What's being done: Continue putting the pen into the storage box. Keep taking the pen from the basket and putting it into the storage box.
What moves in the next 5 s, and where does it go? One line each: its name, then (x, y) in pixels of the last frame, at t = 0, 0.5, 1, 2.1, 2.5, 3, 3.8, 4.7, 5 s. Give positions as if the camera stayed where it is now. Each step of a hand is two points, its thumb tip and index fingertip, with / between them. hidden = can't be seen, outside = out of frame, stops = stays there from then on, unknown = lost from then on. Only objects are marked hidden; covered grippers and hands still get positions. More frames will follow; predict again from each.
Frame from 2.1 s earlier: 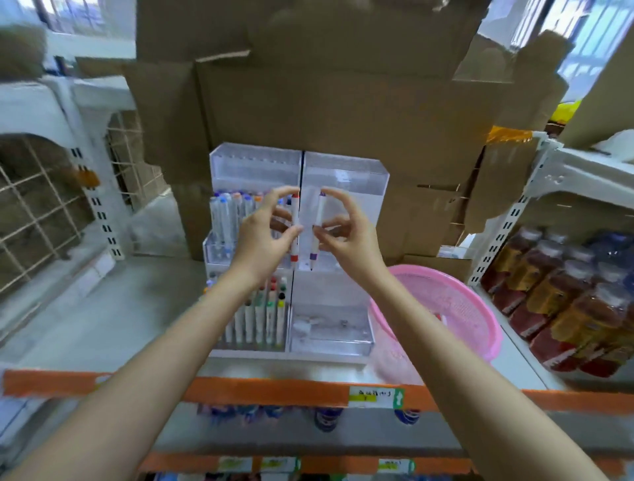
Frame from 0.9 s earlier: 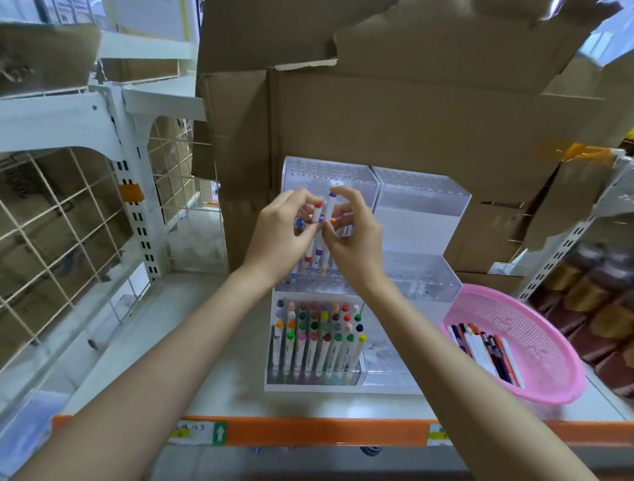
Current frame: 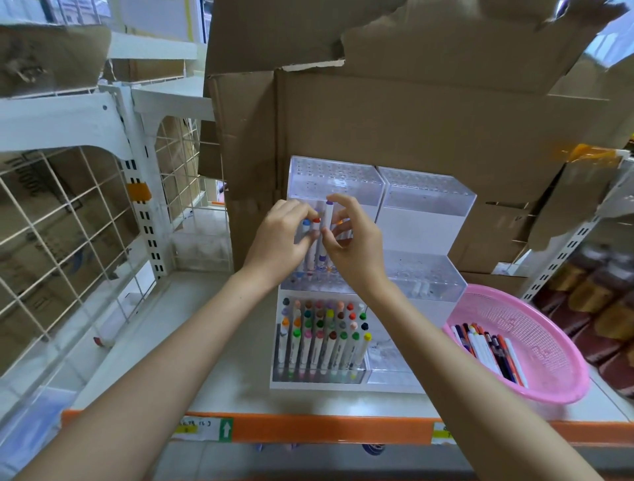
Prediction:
white marker with purple cap: (326, 231) (329, 231) (326, 246) stops
left hand: (315, 232)/(314, 222) (312, 239)/(315, 221) (307, 238)/(315, 215) (314, 240)/(314, 210) (334, 231)/(332, 201) (466, 286)/(461, 250) (479, 339)/(465, 333) (489, 361)/(473, 352) (490, 359)/(474, 350)
right hand: (325, 227)/(328, 199) (328, 228)/(332, 201) (326, 243)/(327, 217) (321, 243)/(328, 206) (328, 249)/(337, 198) (465, 298)/(479, 258) (502, 351)/(502, 342) (492, 356)/(509, 357) (498, 353)/(517, 354)

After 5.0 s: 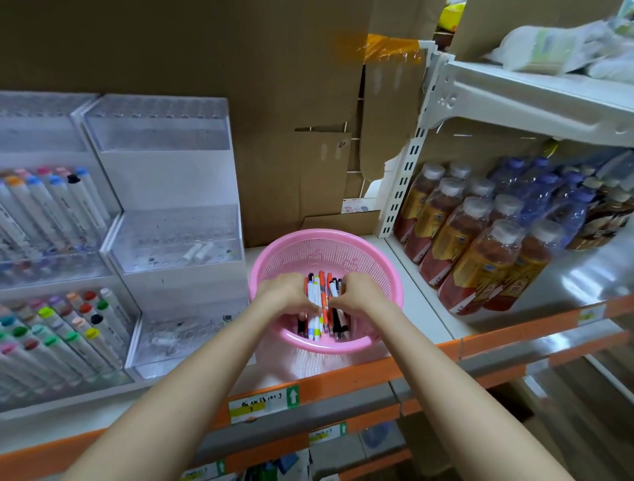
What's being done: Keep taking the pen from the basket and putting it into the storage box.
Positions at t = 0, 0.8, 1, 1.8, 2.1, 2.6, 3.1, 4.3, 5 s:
white marker with lavender-blue cap: hidden (304, 245) (264, 244) outside outside outside (3, 197) (24, 223) (26, 225)
white marker with black cap: (336, 303) (317, 251) (291, 243) outside outside (5, 180) (17, 192) (33, 213) (45, 226)
left hand: (320, 310)/(304, 303) (311, 255)/(311, 214) (270, 249)/(263, 202) outside outside outside outside (16, 221)/(1, 186) outside
right hand: (333, 300)/(346, 298) (314, 251)/(313, 215) (287, 242)/(290, 196) outside outside (12, 170)/outside (15, 182)/(9, 142) (33, 208)/(23, 175) (45, 221)/(40, 190)

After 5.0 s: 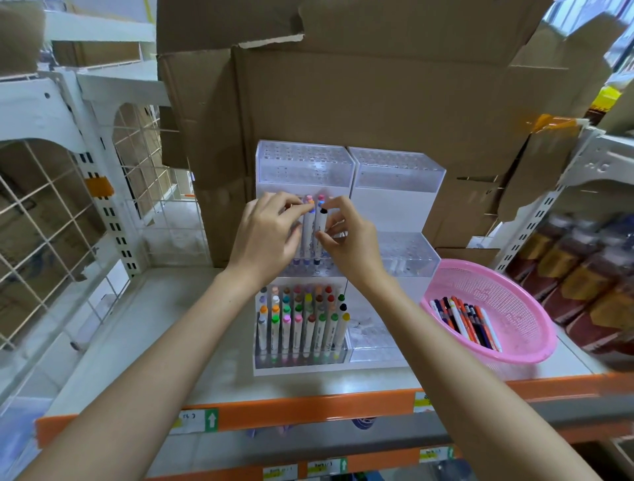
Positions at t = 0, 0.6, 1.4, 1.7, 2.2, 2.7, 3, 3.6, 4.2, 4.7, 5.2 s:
white marker with pink cap: hidden hidden hidden hidden hidden hidden (453, 309) (463, 289) (468, 262) (355, 222) (336, 196)
white marker with pale gray cap: hidden hidden hidden hidden hidden (482, 318) (483, 318) (491, 297) (483, 256) (383, 219) (352, 195)
left hand: (295, 224)/(306, 202) (295, 234)/(305, 202) (388, 260)/(387, 236) (464, 298)/(463, 268) (461, 322)/(453, 299) (453, 321)/(456, 314) (455, 322)/(452, 304) (466, 301)/(467, 268) (466, 270)/(481, 233) (357, 228)/(363, 184) (342, 199)/(346, 157)
right hand: (318, 232)/(324, 211) (325, 227)/(327, 209) (403, 256)/(410, 228) (476, 283)/(480, 258) (491, 317)/(492, 301) (488, 328)/(486, 306) (490, 329)/(485, 305) (489, 307)/(488, 277) (477, 269)/(488, 229) (375, 233)/(386, 188) (346, 203)/(359, 164)

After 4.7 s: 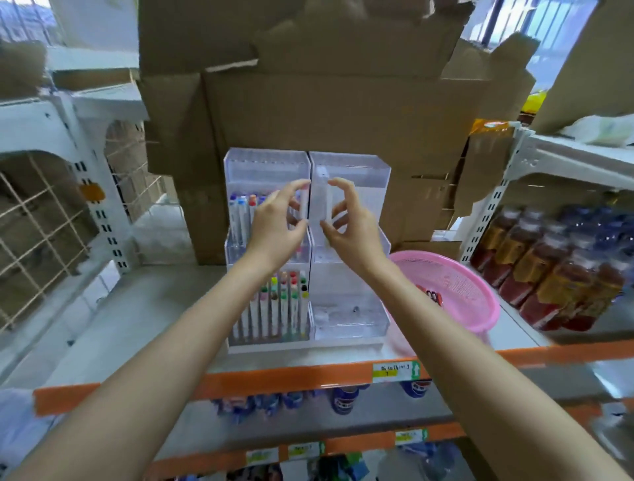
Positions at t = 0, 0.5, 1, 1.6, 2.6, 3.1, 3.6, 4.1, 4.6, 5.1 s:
white marker with pink cap: (303, 210) (289, 189) (293, 198) (290, 206) (292, 226) stops
white marker with pale gray cap: (329, 208) (308, 190) (304, 197) (305, 198) (309, 205) (307, 208) (308, 209) (304, 219) (302, 226) (302, 229)
left hand: (307, 216)/(309, 178) (294, 193)/(294, 156) (296, 202)/(298, 169) (295, 202)/(293, 176) (297, 219)/(292, 201) (296, 207)/(293, 202) (295, 206)/(290, 205) (286, 211)/(289, 196) (278, 219)/(282, 200) (277, 223)/(283, 199)
right hand: (324, 220)/(330, 182) (301, 198)/(310, 164) (302, 203)/(307, 169) (296, 201)/(308, 169) (303, 203)/(312, 178) (302, 207)/(311, 183) (304, 206)/(311, 183) (302, 217)/(305, 193) (301, 219)/(303, 201) (302, 208)/(306, 205)

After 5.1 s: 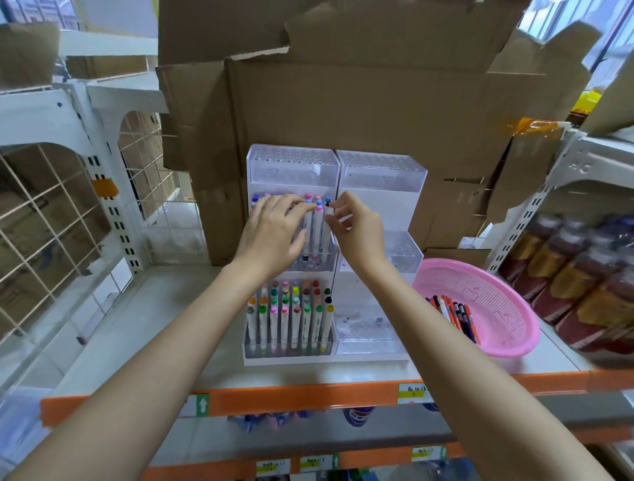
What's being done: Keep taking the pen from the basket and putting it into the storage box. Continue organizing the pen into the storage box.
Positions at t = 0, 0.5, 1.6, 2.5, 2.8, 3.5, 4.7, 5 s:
white marker with yellow cap: hidden hidden (447, 322) (446, 309) (449, 310) (464, 289) (319, 244) (245, 226)
white marker with golden-yellow cap: hidden hidden hidden (452, 312) (453, 316) (467, 291) (340, 245) (273, 229)
left hand: (302, 228)/(309, 202) (344, 245)/(346, 213) (450, 315)/(436, 304) (440, 316)/(442, 318) (442, 316)/(444, 316) (467, 299)/(472, 264) (322, 251)/(323, 209) (246, 227)/(242, 186)
right hand: (329, 213)/(334, 209) (363, 245)/(374, 214) (452, 318)/(453, 313) (453, 320)/(464, 319) (453, 316)/(462, 316) (467, 299)/(465, 265) (340, 250)/(341, 204) (276, 234)/(272, 187)

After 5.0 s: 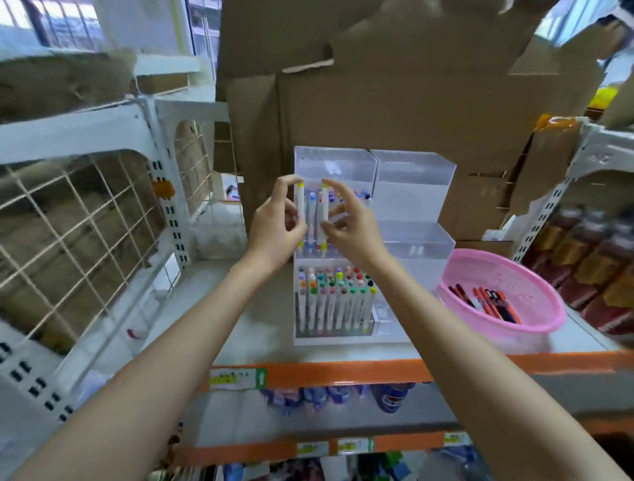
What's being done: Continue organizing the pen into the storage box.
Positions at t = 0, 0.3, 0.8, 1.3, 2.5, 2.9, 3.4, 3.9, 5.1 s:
white marker with yellow cap: (301, 215) (297, 196) (303, 208) (306, 215) (303, 228) stops
white marker with golden-yellow cap: (324, 218) (318, 201) (317, 198) (317, 204) (314, 211) (313, 222) (312, 229) stops
left hand: (302, 216)/(300, 180) (300, 197)/(296, 162) (305, 208)/(306, 175) (306, 216)/(311, 185) (293, 216)/(302, 197) (293, 221)/(305, 191) (291, 224)/(306, 190) (295, 224)/(307, 190) (458, 285)/(464, 255)
right hand: (325, 223)/(323, 181) (316, 205)/(319, 165) (316, 201)/(318, 165) (315, 206)/(319, 169) (315, 213)/(314, 178) (315, 221)/(313, 189) (313, 221)/(311, 199) (324, 223)/(317, 198) (478, 283)/(482, 252)

